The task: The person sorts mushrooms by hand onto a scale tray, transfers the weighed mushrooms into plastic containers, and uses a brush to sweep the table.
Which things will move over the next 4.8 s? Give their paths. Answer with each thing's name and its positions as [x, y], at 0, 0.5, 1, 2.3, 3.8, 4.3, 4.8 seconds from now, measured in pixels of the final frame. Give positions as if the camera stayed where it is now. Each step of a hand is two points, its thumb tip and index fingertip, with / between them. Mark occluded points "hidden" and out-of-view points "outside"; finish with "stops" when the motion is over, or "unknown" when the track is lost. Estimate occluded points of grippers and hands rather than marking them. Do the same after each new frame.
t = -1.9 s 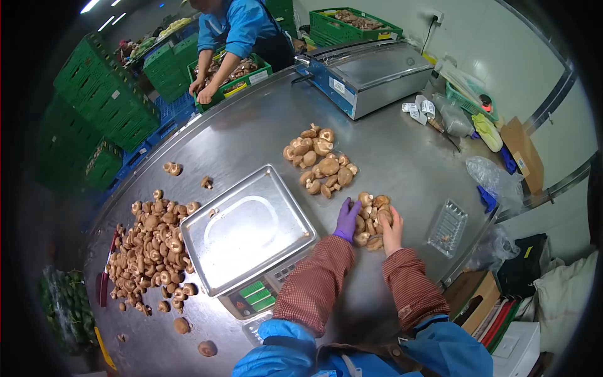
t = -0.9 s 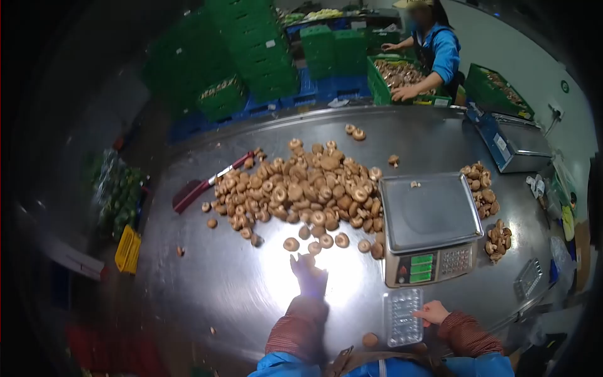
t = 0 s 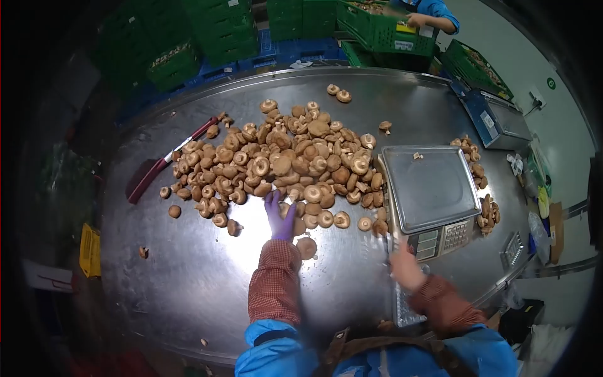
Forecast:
clear plastic tray of mushrooms: [386, 269] [336, 225] [337, 219] [435, 193] stops
large brown mushroom: hidden hidden hidden hidden [362, 215] [450, 239] [465, 183]
left hand: [295, 207]/[278, 191] [305, 204]/[298, 186] [318, 207]/[318, 196] [380, 193]/[368, 182] [370, 218]/[363, 208] [444, 243]/[442, 227] [403, 221]/[394, 206]
right hand: [394, 259]/[395, 243] [356, 220]/[364, 201] [354, 214]/[353, 198] [465, 209]/[461, 198] [466, 201]/[464, 195] [449, 253]/[448, 224] [461, 190]/[467, 173]

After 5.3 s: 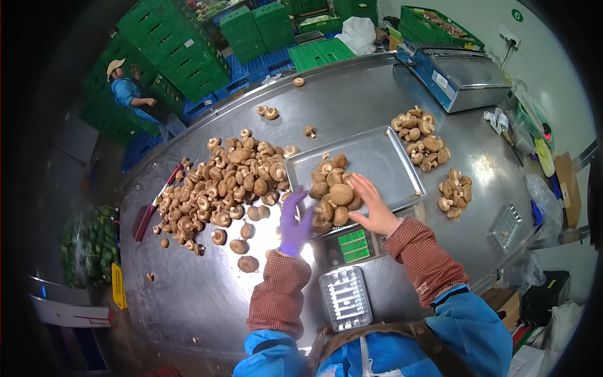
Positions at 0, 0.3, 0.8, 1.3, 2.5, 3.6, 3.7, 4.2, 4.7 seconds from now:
clear plastic tray of mushrooms: [333, 193] [333, 193] [332, 192] [337, 190] [334, 190] [484, 234] [483, 225] [473, 201] [441, 160]
large brown mushroom: [341, 194] [341, 194] [343, 190] [345, 193] [344, 193] [487, 241] [486, 233] [474, 206] [442, 162]
left hand: [312, 209]/[305, 193] [300, 229]/[289, 214] [314, 187]/[311, 176] [339, 215]/[321, 199] [319, 204]/[305, 191] [475, 238]/[467, 220] [471, 235]/[463, 218] [455, 220]/[444, 202] [424, 244]/[417, 223]
right hand: [352, 213]/[352, 180] [365, 195]/[371, 168] [335, 191]/[344, 169] [364, 196]/[371, 180] [350, 194]/[358, 173] [480, 243]/[493, 235] [480, 234]/[492, 227] [466, 209]/[481, 207] [432, 166]/[450, 166]

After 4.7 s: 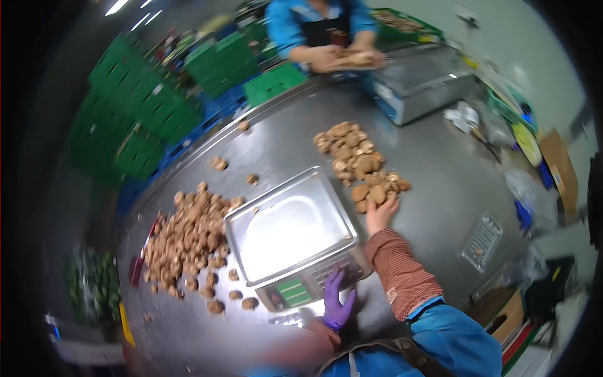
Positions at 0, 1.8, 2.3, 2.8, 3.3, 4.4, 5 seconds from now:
clear plastic tray of mushrooms: [298, 333] [298, 333] [302, 340] [271, 339] [229, 299] [264, 248] [263, 246]
left hand: [355, 291]/[343, 272] [154, 266]/[153, 259] [179, 273]/[178, 265] [195, 298]/[191, 289] [198, 302]/[198, 291] [255, 251]/[240, 233] [224, 234]/[217, 221]
right hand: [371, 198]/[395, 192] [300, 340]/[306, 345] [312, 344]/[315, 350] [276, 337]/[276, 322] [238, 297]/[237, 291] [278, 235]/[277, 226] [308, 228]/[306, 218]

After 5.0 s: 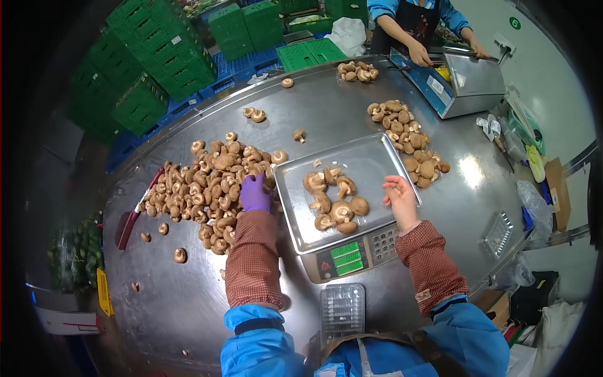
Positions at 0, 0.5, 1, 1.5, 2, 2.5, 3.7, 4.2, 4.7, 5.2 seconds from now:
clear plastic tray of mushrooms: [334, 200] [334, 200] [334, 200] [334, 200] [331, 201] [335, 203] [327, 198] [329, 199] [329, 197] [387, 196]
left hand: [266, 189]/[261, 172] [344, 205]/[336, 177] [281, 250]/[270, 239] [278, 254]/[266, 241] [315, 211]/[306, 197] [341, 196]/[336, 177] [321, 193]/[304, 182] [318, 200]/[307, 187] [323, 196]/[307, 181] [388, 186]/[367, 167]
right hand: [387, 188]/[385, 178] [386, 198]/[383, 189] [389, 208]/[386, 202] [381, 210]/[378, 202] [348, 212]/[357, 187] [358, 203]/[363, 184] [332, 204]/[348, 176] [334, 210]/[339, 178] [332, 196]/[345, 171] [401, 199]/[411, 181]

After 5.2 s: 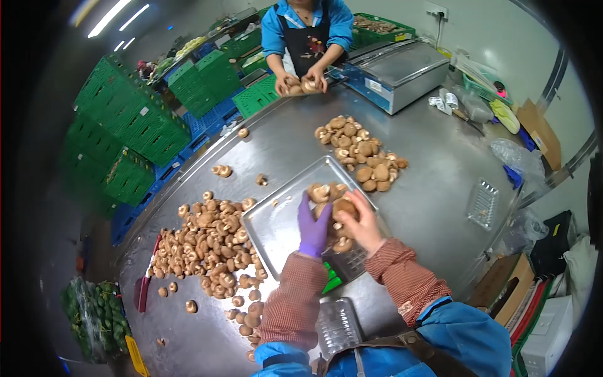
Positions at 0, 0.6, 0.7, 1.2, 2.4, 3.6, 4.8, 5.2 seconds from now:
clear plastic tray of mushrooms: [334, 215] [424, 194] [419, 189] [390, 175] [379, 170] stops
clear plastic tray of mushrooms: [337, 326] [337, 326] [337, 326] [337, 326] [335, 328] [316, 334] [243, 295] [272, 235]
left hand: [329, 206]/[310, 194] [419, 194]/[406, 180] [418, 197]/[406, 180] [397, 261]/[393, 248] [264, 327]/[234, 319] [258, 330]/[229, 322] [199, 291]/[210, 280] [236, 236]/[244, 228]
right hand: [341, 214]/[350, 194] [419, 207]/[431, 197] [412, 201]/[427, 194] [388, 174]/[405, 172] [344, 321]/[351, 325] [318, 315]/[320, 308] [253, 281]/[249, 275] [285, 225]/[282, 219]

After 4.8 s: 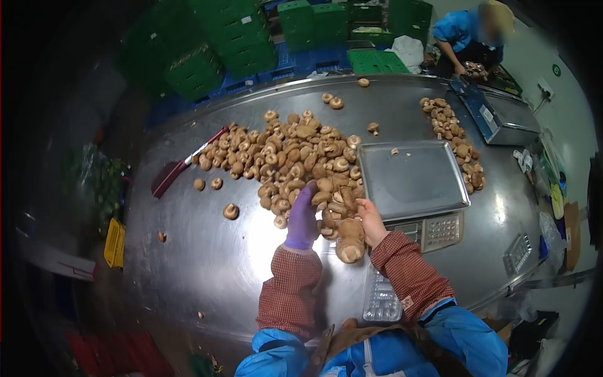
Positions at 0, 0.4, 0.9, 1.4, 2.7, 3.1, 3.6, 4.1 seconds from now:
clear plastic tray of mushrooms: [341, 217] [390, 176] [401, 178] [401, 178] [458, 182] [496, 210] [482, 205] [482, 205]
left hand: [309, 189]/[320, 184] [368, 157]/[371, 155] [336, 230]/[324, 215] [363, 270]/[357, 253] [455, 171]/[442, 160] [491, 222]/[488, 195] [346, 286]/[328, 277] [208, 282]/[187, 288]
right hand: [355, 208]/[350, 202] [402, 175]/[399, 169] [441, 197]/[439, 191] [436, 201]/[433, 197] [463, 197]/[464, 193] [497, 221]/[500, 221] [461, 238]/[465, 240] [387, 291]/[394, 296]

